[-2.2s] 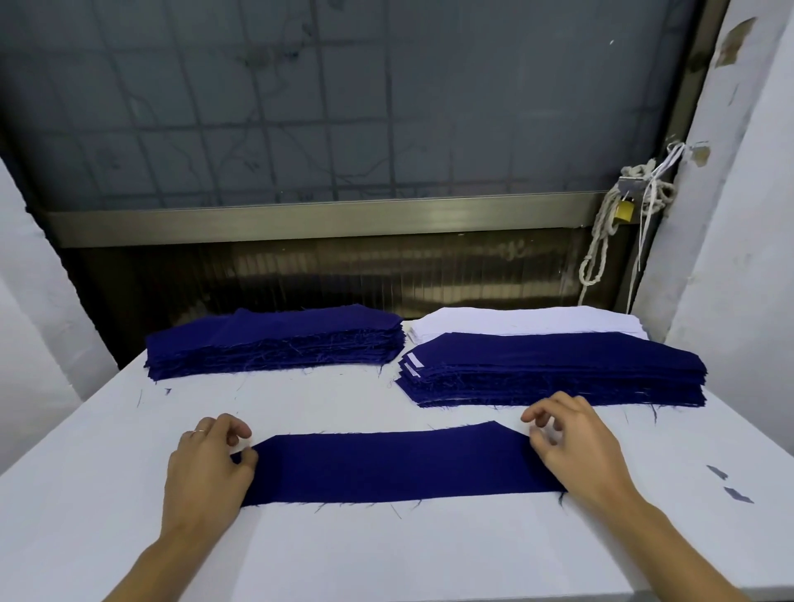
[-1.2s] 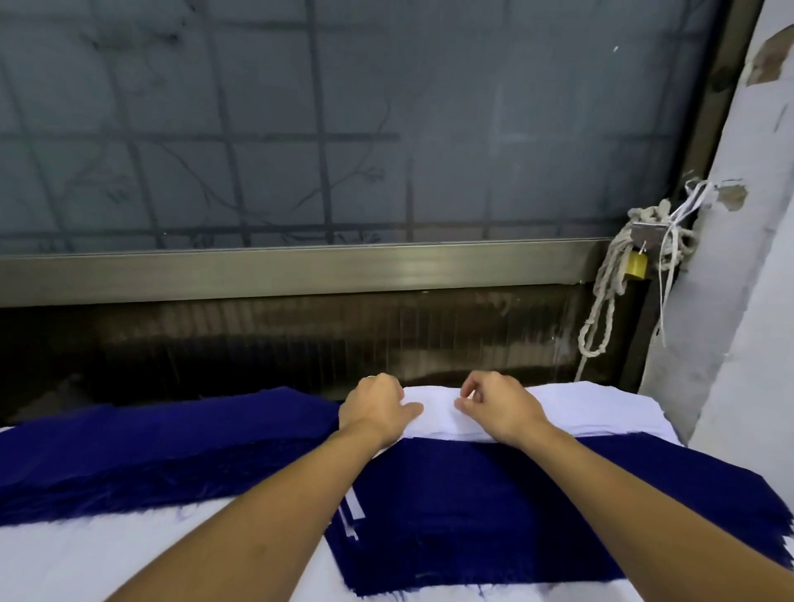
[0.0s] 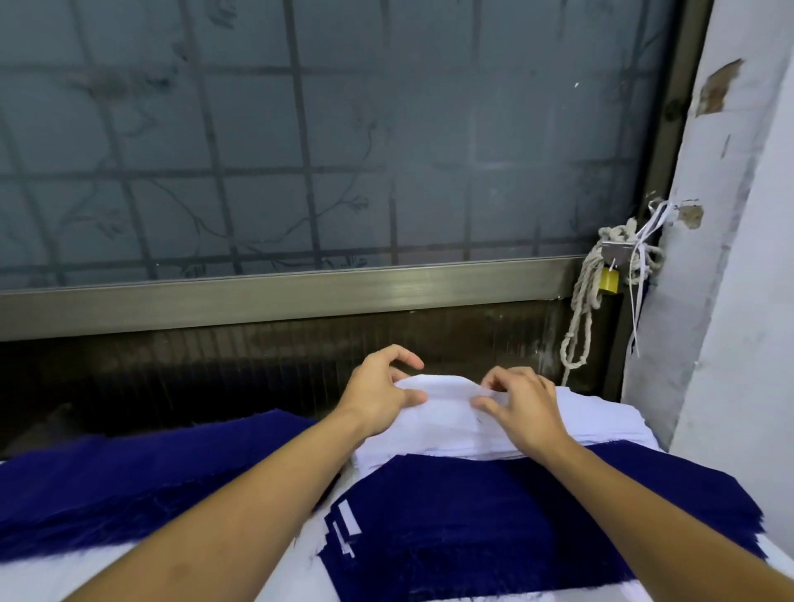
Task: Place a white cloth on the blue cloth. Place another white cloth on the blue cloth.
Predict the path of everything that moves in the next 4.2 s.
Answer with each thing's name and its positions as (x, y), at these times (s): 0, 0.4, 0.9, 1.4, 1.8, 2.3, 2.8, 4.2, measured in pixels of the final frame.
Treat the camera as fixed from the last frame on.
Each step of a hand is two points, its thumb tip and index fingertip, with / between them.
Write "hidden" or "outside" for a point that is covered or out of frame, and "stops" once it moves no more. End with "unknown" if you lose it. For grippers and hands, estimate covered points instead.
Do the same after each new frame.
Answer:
white cloth piece: (478, 407) (424, 392) (282, 542) outside outside outside outside hidden
white cloth piece: hidden (501, 461) (501, 461) (501, 461) (501, 461) (501, 461) (501, 461) (513, 418)
left hand: (422, 394)/(418, 368) (321, 382)/(313, 374) (72, 550)/(70, 514) outside outside outside outside (408, 424)/(397, 428)
right hand: (473, 395)/(481, 396) (498, 385)/(506, 365) (489, 490)/(487, 513) outside outside outside outside (453, 420)/(456, 422)

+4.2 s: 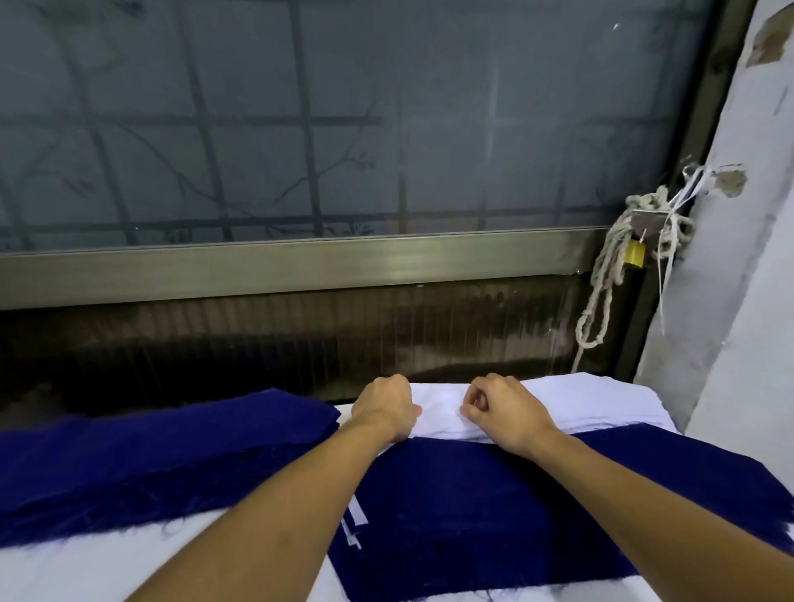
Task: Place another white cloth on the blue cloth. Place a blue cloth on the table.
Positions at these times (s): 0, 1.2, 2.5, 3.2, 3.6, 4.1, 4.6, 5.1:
white cloth piece: (527, 400) (406, 381) outside outside outside outside stops
dark blue cloth piece: (155, 441) (155, 441) (155, 441) (155, 441) (155, 441) (155, 441) (155, 441) (132, 443)
left hand: (414, 405)/(402, 409) (288, 337)/(271, 315) outside outside outside (87, 456)/(90, 440) (98, 442)/(101, 426) (97, 441)/(85, 449)
right hand: (461, 401)/(465, 403) (503, 390)/(503, 386) outside outside outside (392, 469)/(377, 477) (314, 431)/(297, 436) (288, 430)/(270, 437)

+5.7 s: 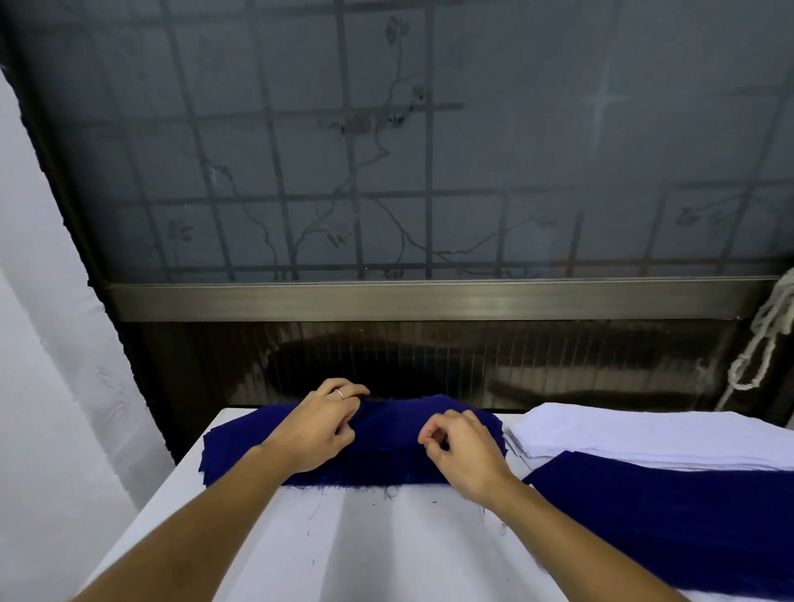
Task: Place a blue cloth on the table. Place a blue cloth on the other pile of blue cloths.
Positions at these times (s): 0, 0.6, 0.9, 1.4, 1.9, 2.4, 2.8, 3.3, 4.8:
dark blue cloth piece: (366, 425) (375, 426) (391, 426) (443, 452) (504, 529) outside outside outside (701, 508)
left hand: (350, 425)/(347, 435) (371, 409)/(367, 410) (392, 409)/(383, 393) (351, 432)/(346, 409) (319, 496)/(323, 503) (333, 597)/outside outside outside (548, 487)/(558, 485)
right hand: (429, 437)/(419, 439) (420, 418)/(415, 386) (414, 400)/(409, 392) (565, 432)/(564, 426) (694, 491)/(686, 500) (699, 596)/outside outside outside outside

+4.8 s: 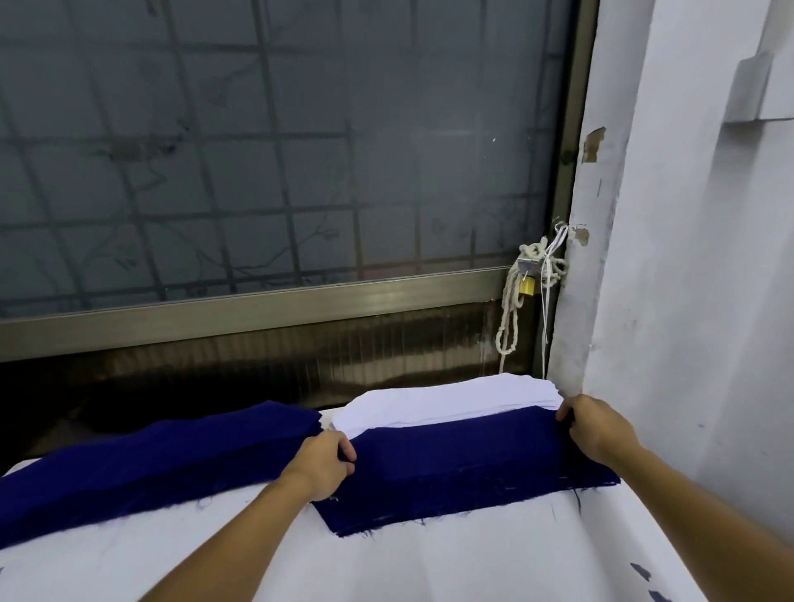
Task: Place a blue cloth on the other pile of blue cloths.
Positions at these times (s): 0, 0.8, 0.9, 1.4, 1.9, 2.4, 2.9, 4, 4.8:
dark blue cloth piece: (155, 453) (155, 453) (155, 453) (155, 453) (165, 444) (154, 441) (176, 437) outside outside
left hand: (345, 461)/(352, 457) (325, 451)/(328, 443) (313, 442)/(315, 434) (189, 437)/(191, 436) (166, 430)/(164, 424) (171, 407)/(171, 402) (106, 447)/(105, 435) outside outside
right hand: (583, 423)/(562, 421) (519, 415)/(506, 414) (476, 414)/(465, 415) (318, 417)/(311, 421) (264, 415)/(259, 418) (197, 408)/(197, 397) (281, 392)/(282, 389) (433, 548)/(446, 576) (478, 558)/(462, 562)

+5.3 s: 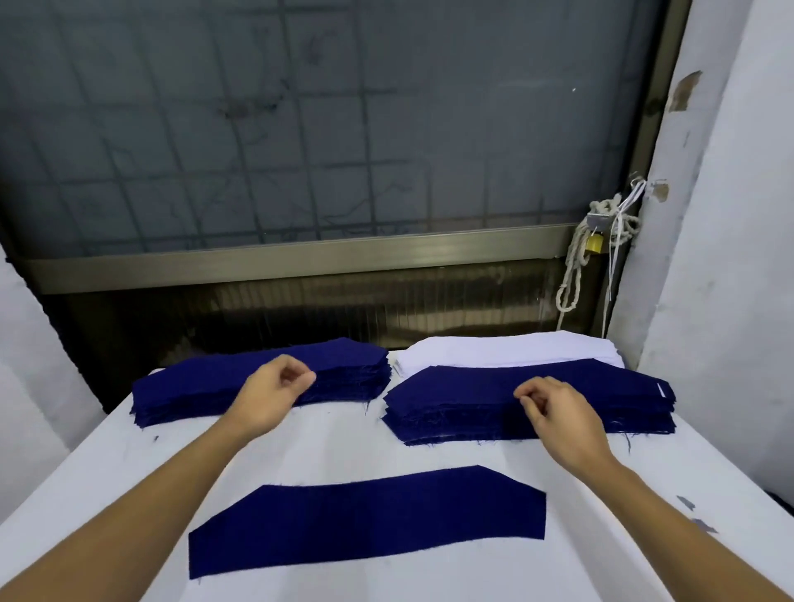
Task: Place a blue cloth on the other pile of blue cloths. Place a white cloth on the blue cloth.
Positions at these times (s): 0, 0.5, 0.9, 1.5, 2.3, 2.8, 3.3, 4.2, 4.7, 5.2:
white cloth piece: (506, 349) (506, 349) (506, 349) (490, 341) (480, 337) (451, 301) (406, 320) (371, 478) (373, 505) (376, 504)
left hand: (311, 377)/(309, 376) (417, 340)/(412, 347) (432, 351)/(424, 356) (452, 326)/(448, 325) (442, 301)/(441, 306) (379, 264)/(377, 276) (273, 295)/(275, 306) (228, 472)/(219, 493) (232, 499)/(223, 511) (229, 507)/(223, 509)
right hand: (524, 399)/(516, 395) (499, 346)/(493, 344) (483, 340)/(480, 339) (465, 318)/(468, 313) (460, 318)/(461, 315) (487, 298)/(485, 303) (503, 319)/(514, 340) (498, 451)/(528, 478) (499, 478)/(518, 495) (516, 485)/(511, 483)

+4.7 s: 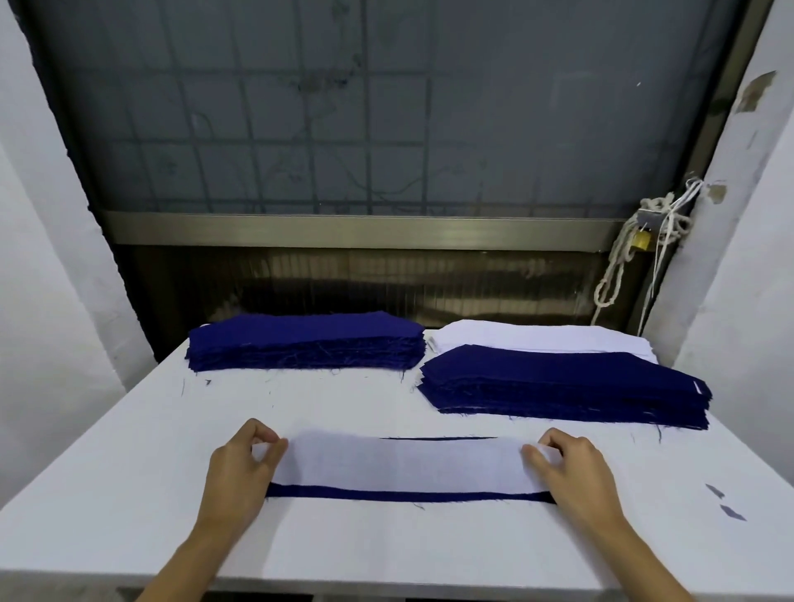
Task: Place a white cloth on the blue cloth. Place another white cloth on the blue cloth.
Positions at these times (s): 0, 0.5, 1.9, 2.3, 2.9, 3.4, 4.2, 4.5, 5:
white cloth piece: (541, 336) (541, 336) (541, 336) (541, 336) (508, 318) (492, 295) (428, 308) (421, 349) (415, 442)
left hand: (280, 442)/(273, 450) (276, 449)/(273, 449) (457, 319)/(448, 322) (469, 331)/(465, 326) (489, 289)/(489, 294) (427, 264)/(428, 269) (318, 278)/(317, 283) (310, 327)/(308, 332) (296, 421)/(300, 428)
right hand: (531, 452)/(549, 468) (546, 461)/(542, 457) (513, 325)/(514, 323) (501, 330)/(503, 332) (502, 303)/(499, 304) (531, 298)/(531, 303) (526, 307)/(524, 318) (531, 336)/(528, 348) (526, 428)/(521, 436)

